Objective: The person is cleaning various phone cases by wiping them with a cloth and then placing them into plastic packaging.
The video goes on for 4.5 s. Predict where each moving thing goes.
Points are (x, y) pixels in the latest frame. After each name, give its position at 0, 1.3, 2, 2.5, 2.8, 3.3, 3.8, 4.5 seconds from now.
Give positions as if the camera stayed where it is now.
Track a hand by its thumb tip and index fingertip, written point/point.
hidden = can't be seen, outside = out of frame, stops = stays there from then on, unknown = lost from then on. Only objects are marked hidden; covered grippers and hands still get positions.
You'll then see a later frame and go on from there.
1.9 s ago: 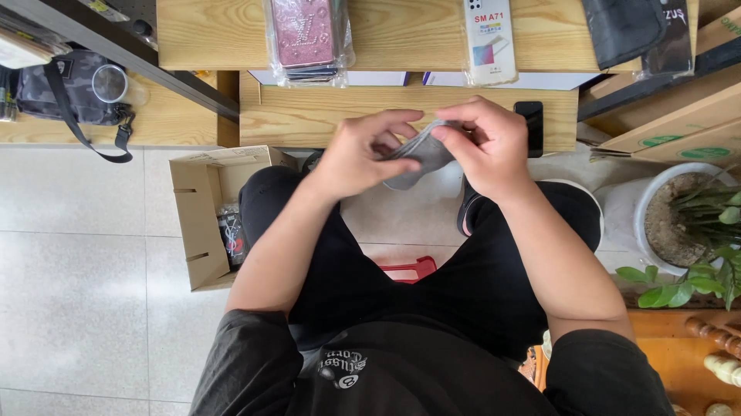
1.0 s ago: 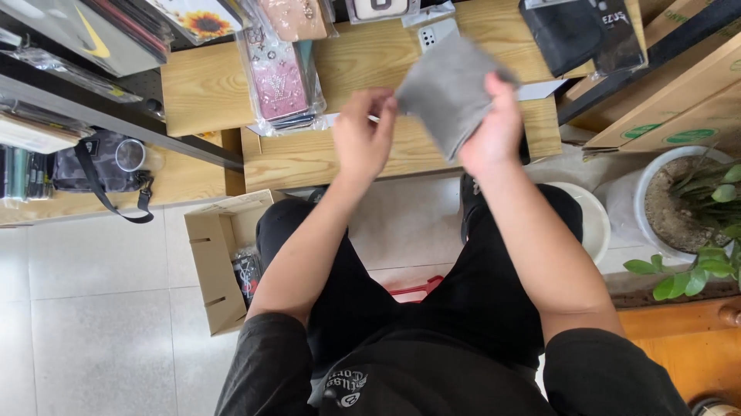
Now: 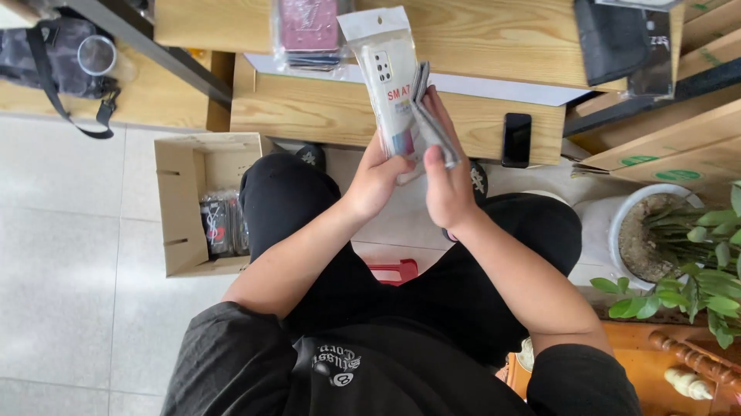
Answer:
folded gray cloth: (430, 119) (429, 88) (399, 140) (471, 87) (407, 141) (415, 100) (398, 127) (400, 142)
packaged clear SM A71 phone case: (391, 92) (413, 134) (402, 86) (440, 148) (366, 69) (405, 144) (381, 173) hidden
left hand: (418, 163)/(420, 134) (411, 168)/(428, 134) (345, 116)/(404, 109) (418, 182)/(435, 143) (334, 90)/(349, 58) (402, 142)/(426, 117) (391, 169)/(403, 141) (397, 174)/(398, 188)
right hand: (436, 145)/(433, 95) (428, 120)/(428, 62) (364, 194)/(357, 137) (500, 78)/(471, 48) (377, 202)/(359, 140) (406, 129)/(404, 74) (406, 183)/(383, 126) (382, 209)/(354, 152)

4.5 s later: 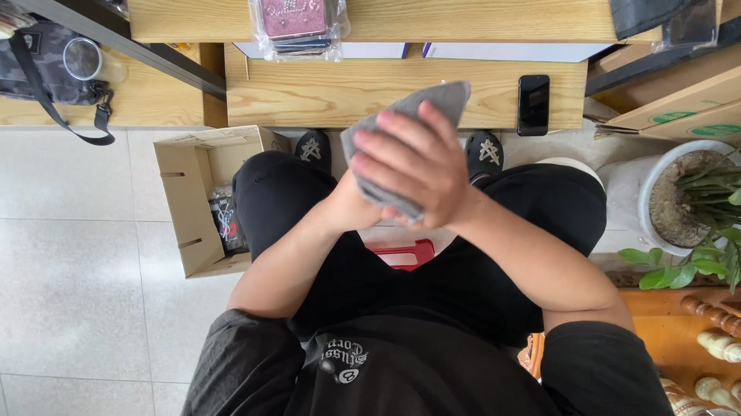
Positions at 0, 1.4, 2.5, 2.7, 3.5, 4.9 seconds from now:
folded gray cloth: (403, 141) (421, 119) (427, 114) (444, 105) (406, 108) (458, 105)
packaged clear SM A71 phone case: hidden (391, 179) (396, 145) (406, 141) (401, 167) (404, 123)
left hand: (403, 171)/(405, 186) (386, 176)/(389, 94) (377, 131)/(406, 111) (387, 138)/(405, 90) (380, 132)/(412, 103) (401, 135)/(370, 71)
right hand: (389, 219)/(353, 156) (440, 146)/(419, 96) (434, 142)/(432, 83) (456, 120)/(442, 67) (405, 144)/(393, 98) (499, 100)/(458, 52)

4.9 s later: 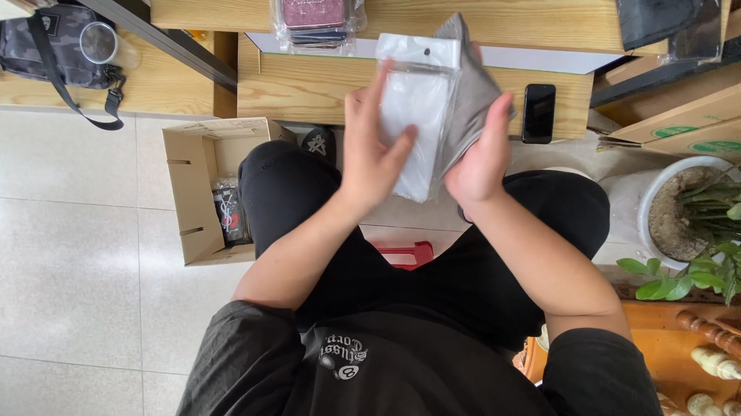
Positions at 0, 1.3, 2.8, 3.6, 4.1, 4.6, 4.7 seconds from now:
folded gray cloth: (469, 102) (415, 85) (479, 82) (442, 92) (421, 126) (454, 85) (467, 78)
packaged clear SM A71 phone case: (415, 118) (416, 157) (416, 127) (409, 114) (337, 74) (411, 122) (417, 130)
left hand: (410, 129)/(385, 64) (401, 131)/(437, 112) (391, 134)/(428, 112) (394, 134)/(412, 104) (289, 76)/(333, 47) (379, 123)/(394, 82) (388, 127)/(412, 87)
right hand: (509, 97)/(472, 50) (413, 115)/(414, 51) (521, 51)/(505, 57) (441, 124)/(448, 68) (427, 167)/(421, 118) (451, 116)/(453, 56) (471, 101)/(465, 47)

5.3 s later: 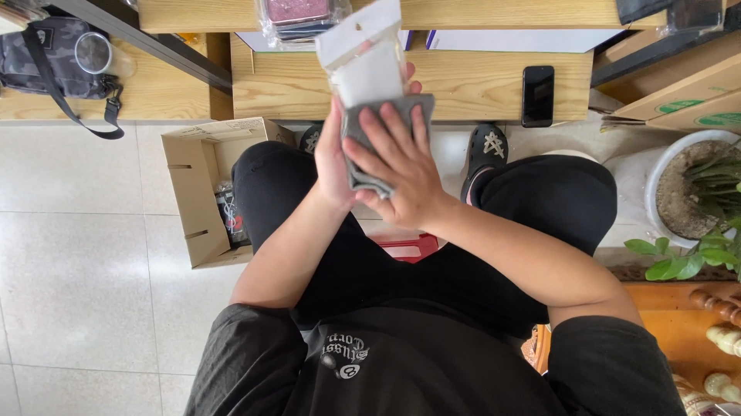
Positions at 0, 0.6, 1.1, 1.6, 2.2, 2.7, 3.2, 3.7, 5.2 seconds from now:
folded gray cloth: (382, 141) (441, 83) (373, 185) (415, 135) (403, 112) (409, 114) (414, 122) (438, 111) (404, 124)
packaged clear SM A71 phone case: (368, 83) (417, 161) (330, 91) (386, 125) (391, 145) (385, 142) (380, 143) (401, 146) (393, 143)
left hand: (333, 93)/(393, 62) (420, 138)/(437, 106) (310, 70)/(290, 48) (393, 128)/(358, 82) (398, 141)/(414, 131) (398, 154)/(415, 136) (404, 161)/(403, 160) (402, 168)/(420, 127) (403, 153)/(416, 123)
right hand: (360, 196)/(346, 143) (467, 76)/(438, 48) (379, 220)/(363, 169) (418, 160)/(416, 100) (414, 167)/(385, 113) (418, 168)/(389, 118) (432, 180)/(397, 135) (446, 109)/(423, 78) (401, 175)/(387, 129)

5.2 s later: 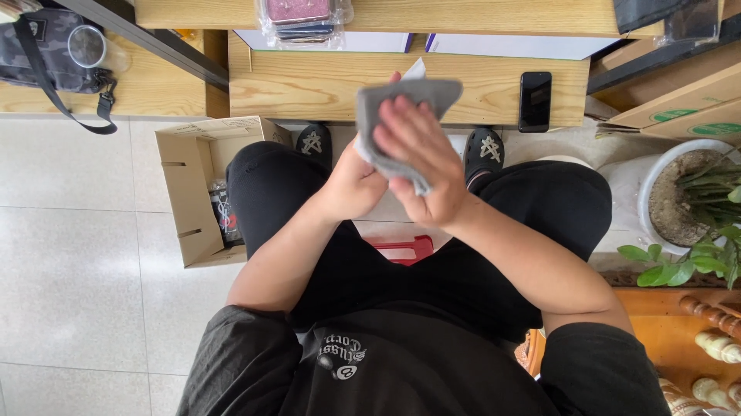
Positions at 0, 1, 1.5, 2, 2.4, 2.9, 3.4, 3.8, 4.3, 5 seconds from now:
folded gray cloth: (399, 125) (398, 131) (405, 136) (446, 122) (464, 100) (378, 141) (439, 102) (375, 157) (409, 104) (353, 202)
packaged clear SM A71 phone case: (388, 144) (391, 165) (389, 204) (395, 178) (370, 123) (337, 107) (398, 150) (330, 82) (394, 169) (311, 97)
left hand: (398, 155)/(411, 124) (397, 165)/(399, 112) (399, 176)/(414, 141) (383, 180)/(398, 110) (346, 110)/(334, 70) (326, 82)/(334, 61) (385, 136)/(408, 124) (278, 70)/(345, 41) (378, 120)/(407, 90) (282, 74)/(275, 40)
right hand: (395, 177)/(382, 130) (397, 196)/(361, 149) (396, 206)/(359, 170) (466, 142)/(424, 118) (512, 70)/(508, 81) (386, 177)/(369, 131) (456, 121)/(438, 72) (352, 223)/(327, 175) (382, 156)/(373, 96) (361, 229)/(343, 184)

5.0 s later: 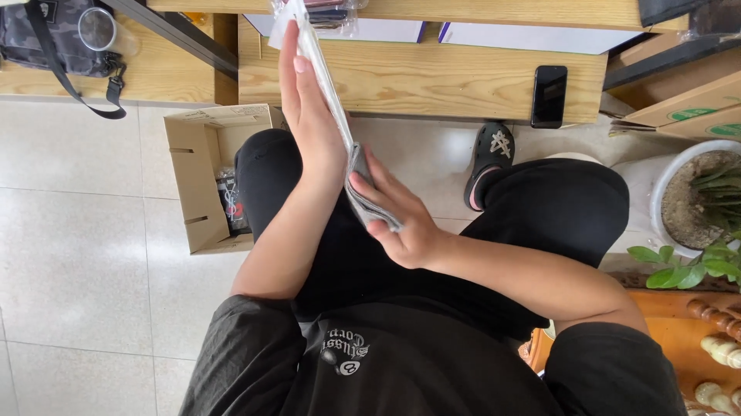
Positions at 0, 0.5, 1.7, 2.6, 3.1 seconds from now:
folded gray cloth: (365, 194) (419, 123) (378, 142) (427, 150) (433, 163)
packaged clear SM A71 phone case: (326, 87) (395, 126) (339, 58) (386, 83) (386, 89)
left hand: (299, 62)/(292, 27) (385, 108)/(377, 67) (319, 80)/(317, 35) (410, 115)/(404, 126) (416, 121)/(409, 136)
right hand: (372, 222)/(355, 176) (425, 149)/(414, 96) (366, 206)/(341, 163) (461, 91)/(425, 86) (445, 110)/(433, 100)

